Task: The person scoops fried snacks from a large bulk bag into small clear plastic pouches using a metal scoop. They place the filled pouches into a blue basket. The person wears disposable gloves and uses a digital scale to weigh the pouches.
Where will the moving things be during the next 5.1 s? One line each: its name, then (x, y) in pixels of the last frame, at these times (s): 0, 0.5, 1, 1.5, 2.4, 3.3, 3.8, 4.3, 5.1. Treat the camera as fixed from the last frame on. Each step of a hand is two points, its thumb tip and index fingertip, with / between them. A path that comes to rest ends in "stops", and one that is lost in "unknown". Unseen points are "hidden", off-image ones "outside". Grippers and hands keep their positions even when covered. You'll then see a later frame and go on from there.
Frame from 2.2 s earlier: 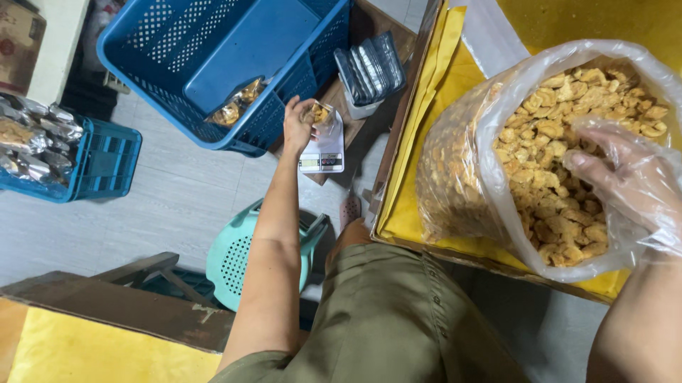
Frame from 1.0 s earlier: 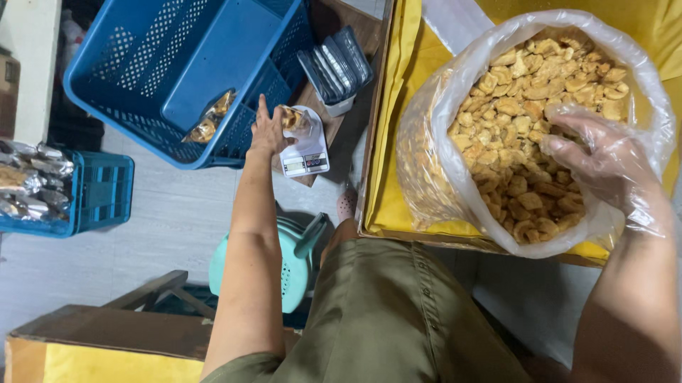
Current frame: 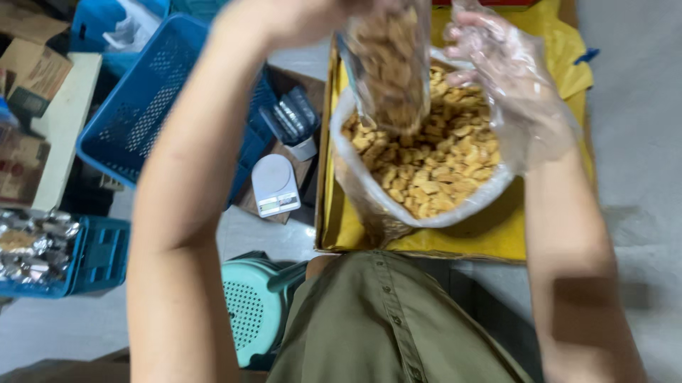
small clear pouch of fried snacks: (387, 64) (447, 98) (449, 101) (445, 109) (443, 97) (422, 91) (266, 78) (193, 104) (207, 124)
left hand: (396, 18)/(398, 10) (458, 53)/(466, 43) (462, 50)/(470, 44) (446, 75)/(456, 69) (457, 35)/(441, 26) (428, 8)/outside (197, 30)/(168, 33) (173, 92)/(178, 78) (247, 134)/(241, 128)
right hand: (471, 69)/(463, 30) (518, 84)/(520, 38) (502, 71)/(497, 52) (490, 73)/(486, 67) (466, 45)/(465, 34) (459, 13)/(460, 11) outside (200, 67)/(195, 65) (249, 115)/(244, 109)

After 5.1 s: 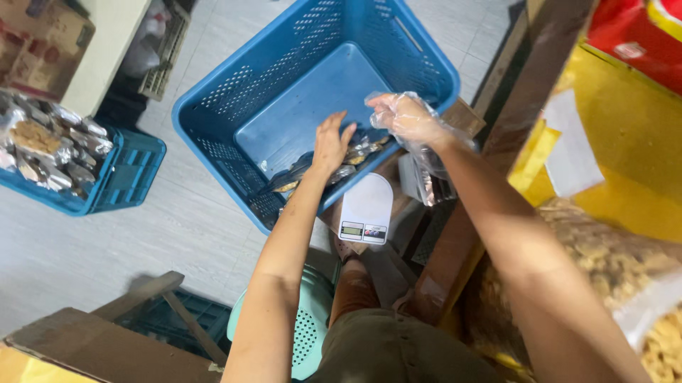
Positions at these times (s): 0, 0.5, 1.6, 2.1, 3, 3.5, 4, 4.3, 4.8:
large open bag of fried snacks: (602, 293) (602, 293) (628, 309) outside outside outside outside outside outside
left hand: (354, 124)/(347, 110) (655, 223)/(660, 199) (517, 187)/(504, 189) (478, 308)/(489, 286) unknown
right hand: (378, 117)/(371, 100) outside outside outside outside outside outside outside outside

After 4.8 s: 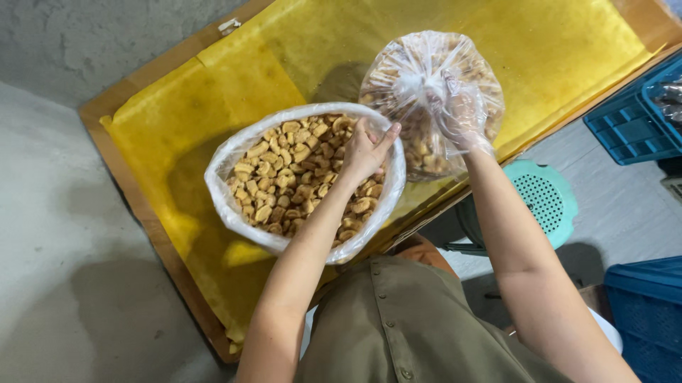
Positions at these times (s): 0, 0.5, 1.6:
large open bag of fried snacks: (304, 181) (323, 179) (236, 121)
large knotted bag of fried snacks: (432, 101) (460, 87) outside
left hand: (396, 132)/(365, 122) (381, 122)/(362, 110) outside
right hand: (421, 98)/(434, 79) (428, 81)/(426, 72) outside

